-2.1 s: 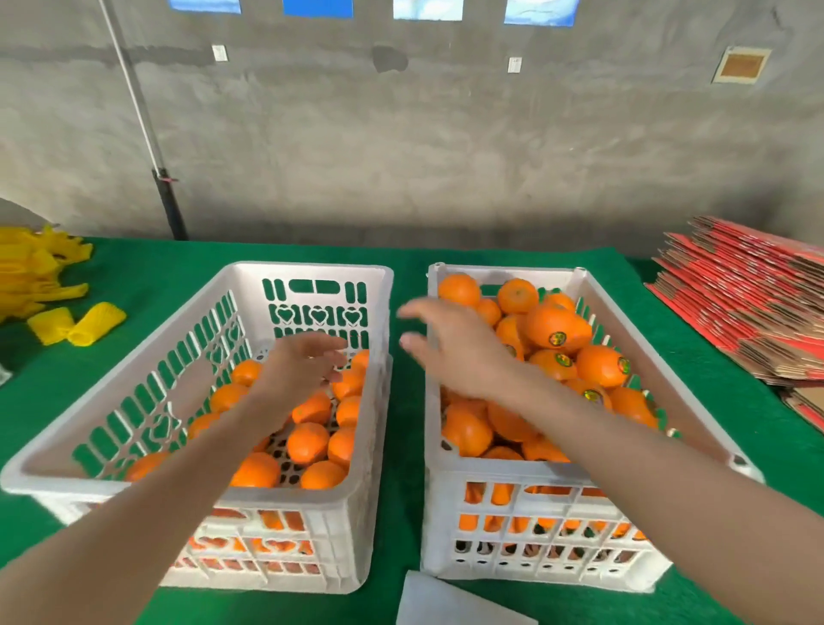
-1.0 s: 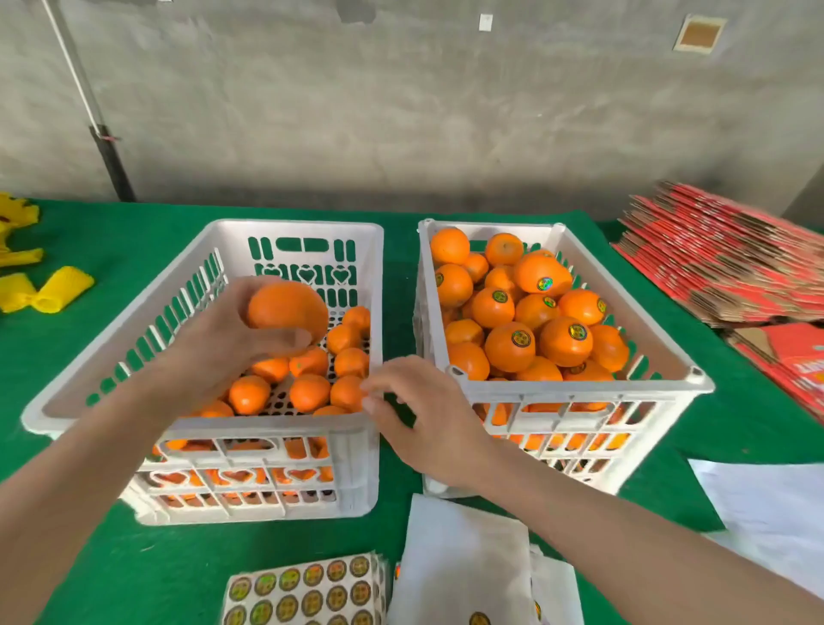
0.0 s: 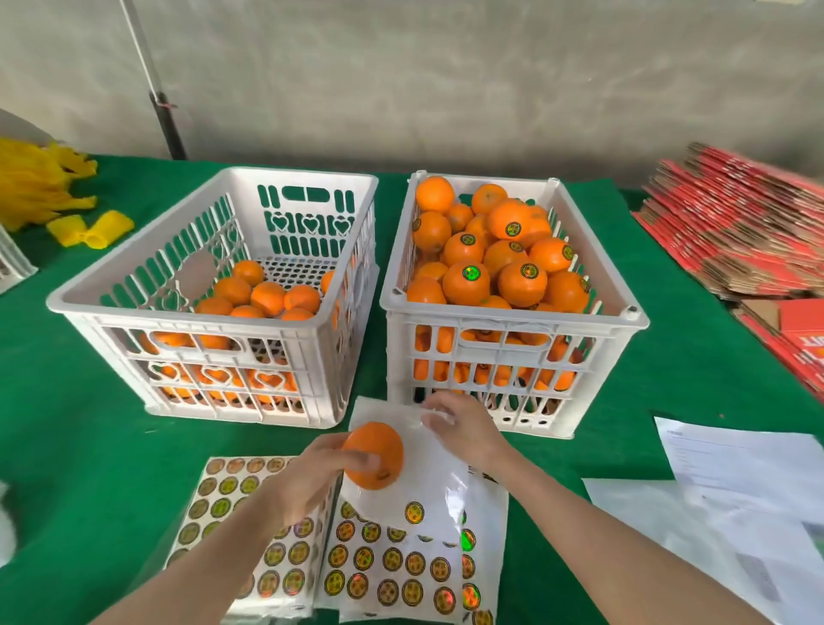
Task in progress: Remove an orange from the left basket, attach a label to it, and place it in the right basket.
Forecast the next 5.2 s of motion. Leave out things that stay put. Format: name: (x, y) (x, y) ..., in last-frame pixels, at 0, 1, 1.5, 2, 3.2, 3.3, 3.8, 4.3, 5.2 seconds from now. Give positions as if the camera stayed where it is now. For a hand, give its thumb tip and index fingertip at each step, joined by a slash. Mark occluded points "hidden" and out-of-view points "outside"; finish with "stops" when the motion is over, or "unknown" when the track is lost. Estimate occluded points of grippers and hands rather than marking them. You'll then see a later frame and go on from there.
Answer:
orange: (373, 455) (355, 424) (353, 439) (370, 412) (426, 255) (429, 246) (430, 253) stops
white sticker backing sheet: (409, 474) (411, 447) (397, 470) (394, 480) (394, 480) (394, 480) (386, 476) (453, 464) (650, 555)
sheet of round stickers: (390, 567) (390, 567) (390, 567) (390, 567) (390, 567) (390, 567) (390, 567) (390, 567) (409, 546)
round holographic sticker: (413, 513) (414, 480) (414, 463) (387, 410) hidden hidden (429, 238) stops
left hand: (383, 468)/(389, 450) (353, 416)/(390, 414) (364, 448)/(372, 425) (397, 453)/(387, 380) (379, 265)/(397, 260) (375, 271)/(397, 267) (337, 400)/(354, 387) (405, 465)/(419, 435) (411, 480)/(426, 429)
right hand: (423, 413)/(417, 402) (410, 482)/(410, 488) (421, 463)/(420, 466) (388, 406)/(387, 409) (422, 234)/(458, 188) (421, 259)/(447, 212) (376, 461)/(425, 427) (488, 441)/(479, 406) (445, 488)/(465, 451)

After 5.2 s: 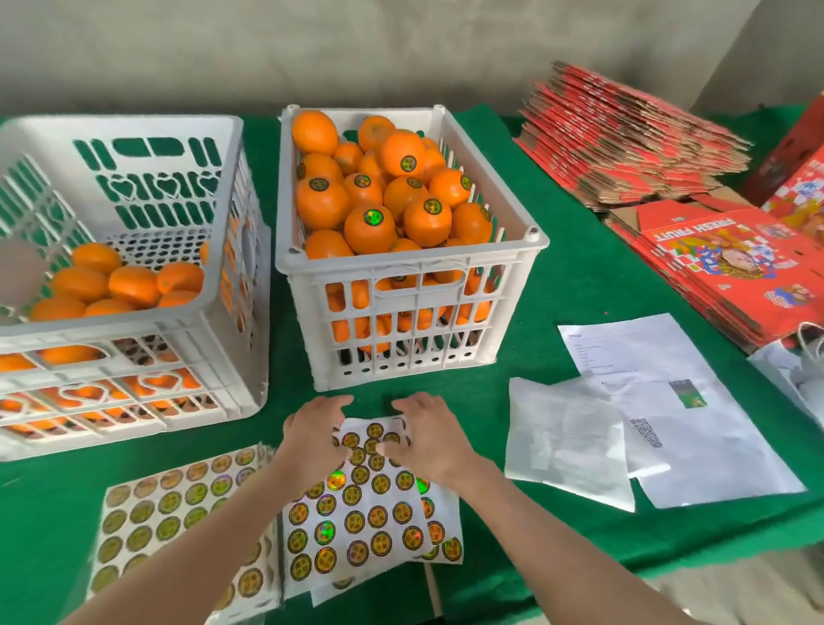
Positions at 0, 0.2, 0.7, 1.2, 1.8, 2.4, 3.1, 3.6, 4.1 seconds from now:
orange: (178, 299) (178, 299) (178, 299) (178, 299) (178, 299) (178, 299) (178, 299) (153, 264) (118, 215)
sheet of round stickers: (357, 505) (350, 504) (337, 495) (335, 467) (335, 484) (334, 499) (300, 437) hidden hidden
round holographic sticker: hidden hidden hidden hidden hidden (351, 399) hidden hidden (149, 98)
left hand: (345, 443)/(350, 390) (332, 442)/(335, 396) (336, 430)/(332, 397) (319, 399)/(321, 403) (341, 409)/(341, 408) (340, 428)/(327, 438) (51, 253)/(67, 240) unknown
right hand: (381, 440)/(393, 399) (364, 450)/(364, 413) (350, 412)/(345, 415) (341, 409)/(347, 400) (352, 422)/(354, 434) (355, 396)/(348, 403) (151, 258)/(79, 174) (151, 242)/(98, 158) (75, 208)/(162, 105)

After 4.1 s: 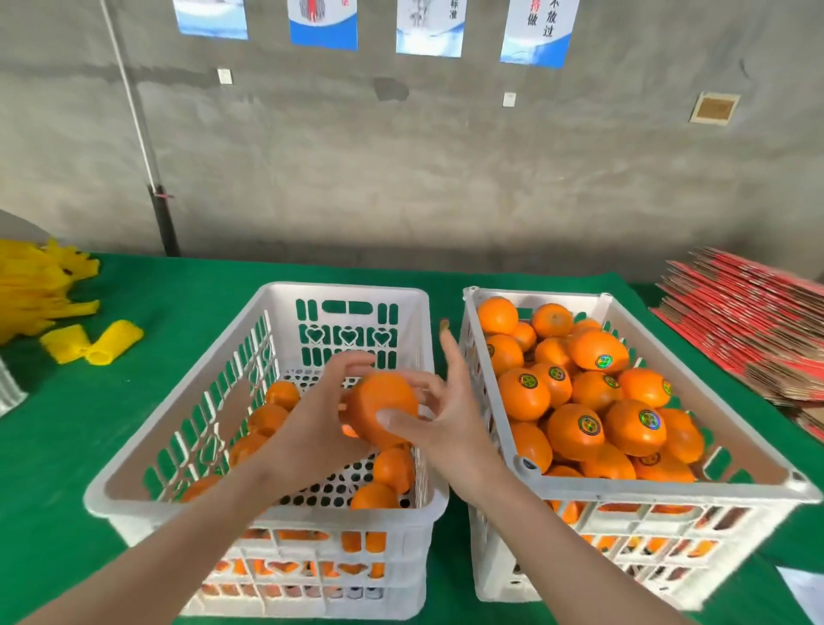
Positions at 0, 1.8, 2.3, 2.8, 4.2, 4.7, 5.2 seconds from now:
orange: (382, 408) (539, 336) (532, 338) stops
orange: (373, 499) (373, 499) (378, 444) (384, 382) outside outside (492, 617)
left hand: (382, 442)/(379, 373) (333, 369)/(344, 356) unknown
right hand: (371, 413)/(443, 325) (529, 351)/(548, 332) (462, 371)/(458, 335) outside/(519, 613) outside outside outside

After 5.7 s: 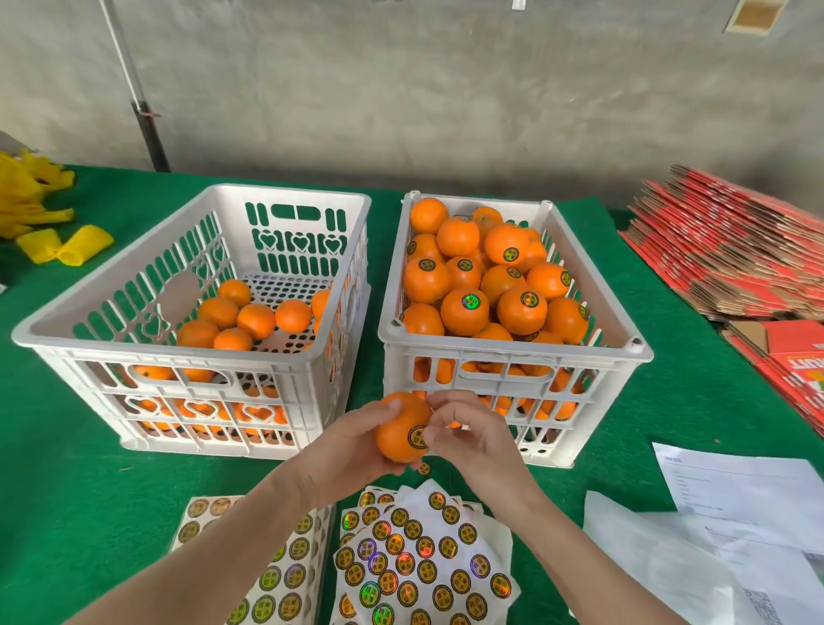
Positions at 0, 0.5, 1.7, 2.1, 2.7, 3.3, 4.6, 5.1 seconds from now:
orange: (403, 427) (402, 420) hidden (540, 238) stops
orange: (318, 344) (318, 344) (318, 344) (297, 312) (260, 253) (369, 428) (399, 466) (411, 427)
sheet of round stickers: (425, 561) (425, 561) (425, 561) (425, 561) (425, 561) (422, 552) (392, 548) (422, 536)
round holographic sticker: hidden hidden hidden hidden hidden hidden (437, 456) (420, 430)
left hand: (412, 415)/(433, 411) (417, 424)/(423, 394) (253, 254)/(274, 245) unknown
right hand: (418, 430)/(419, 440) (414, 417)/(421, 425) (505, 192)/(523, 165) unknown

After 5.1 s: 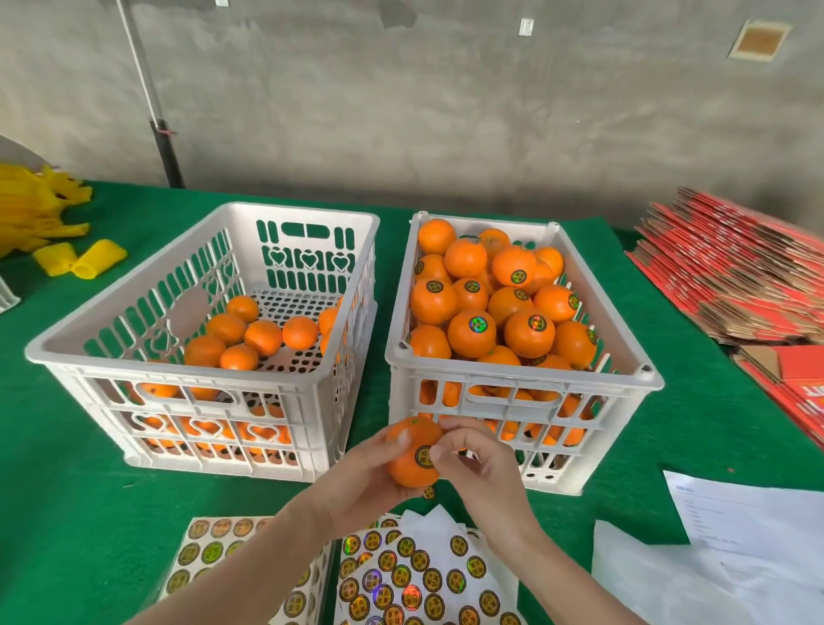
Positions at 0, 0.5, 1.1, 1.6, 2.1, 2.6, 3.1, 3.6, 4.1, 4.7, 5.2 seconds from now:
orange: (416, 452) (419, 431) (562, 340) (595, 355) stops
orange: (238, 358) (238, 358) (238, 358) (238, 358) (230, 358) (225, 285) (349, 480) (398, 499) (400, 498) (394, 507) (409, 469)
sheet of round stickers: (425, 573) (425, 573) (425, 573) (425, 573) (425, 573) (425, 573) (425, 611) (421, 616) (414, 624) outside (377, 615)
round holographic sticker: hidden hidden hidden hidden hidden hidden hidden hidden hidden (430, 493) (433, 465)
left hand: (427, 446)/(443, 430) (430, 425)/(435, 400) (280, 284)/(295, 279) unknown
right hand: (427, 450)/(425, 463) (394, 464)/(420, 387) (538, 357)/(567, 283) (275, 342)/(268, 331) (270, 338)/(252, 329) (401, 484)/(391, 473) (436, 510)/(423, 493) (433, 501)/(432, 501) (418, 508)/(424, 514) (444, 502)/(428, 504) (444, 460)/(428, 459)

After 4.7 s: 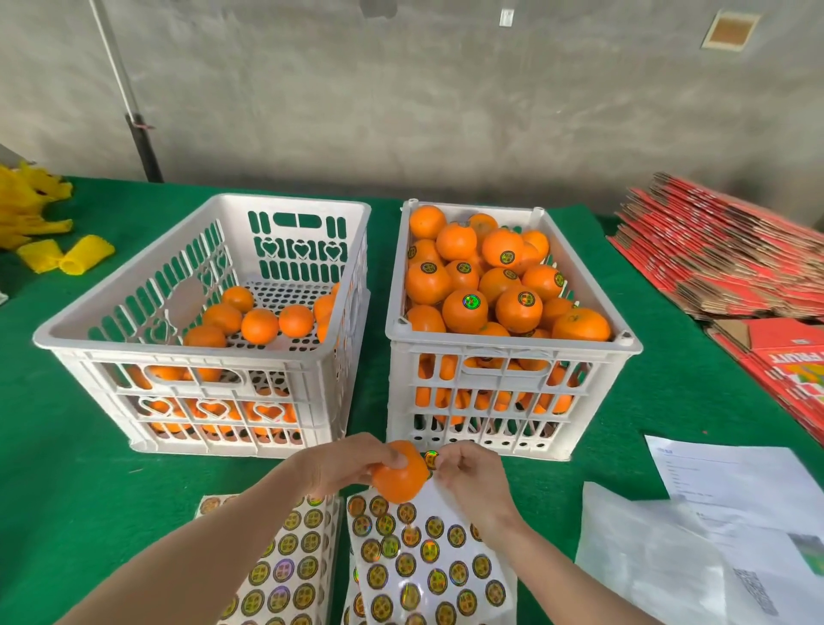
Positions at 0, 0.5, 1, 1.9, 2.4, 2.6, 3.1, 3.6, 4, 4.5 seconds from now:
orange: (399, 472) (415, 432) (397, 402) (396, 356) (393, 345) (390, 341) (458, 255) (458, 239) (480, 270) (480, 270)
sheet of round stickers: (422, 557) (409, 502) (409, 502) (409, 502) (409, 502) (409, 502) (409, 502) (409, 502) hidden hidden
round holographic sticker: (431, 459) (434, 430) (438, 393) (437, 304) (404, 349) (403, 343) (470, 255) stops
round holographic sticker: hidden hidden hidden hidden hidden hidden (376, 265) (367, 274) (279, 236) (262, 286)
left hand: (411, 467)/(413, 461) (424, 419)/(436, 416) (407, 420)/(420, 385) (400, 351)/(411, 331) (394, 344)/(416, 318) (389, 345)/(411, 314) (400, 287)/(387, 246) (314, 247)/(355, 257) (210, 194)/(275, 220) unknown
right hand: (445, 467)/(431, 469) (444, 428)/(429, 428) (436, 384)/(429, 391) (420, 341)/(428, 300) (408, 336)/(409, 345) (391, 333)/(404, 315) (431, 272)/(462, 216) (428, 238)/(439, 217) (286, 237)/(281, 242) (269, 281)/(268, 290)

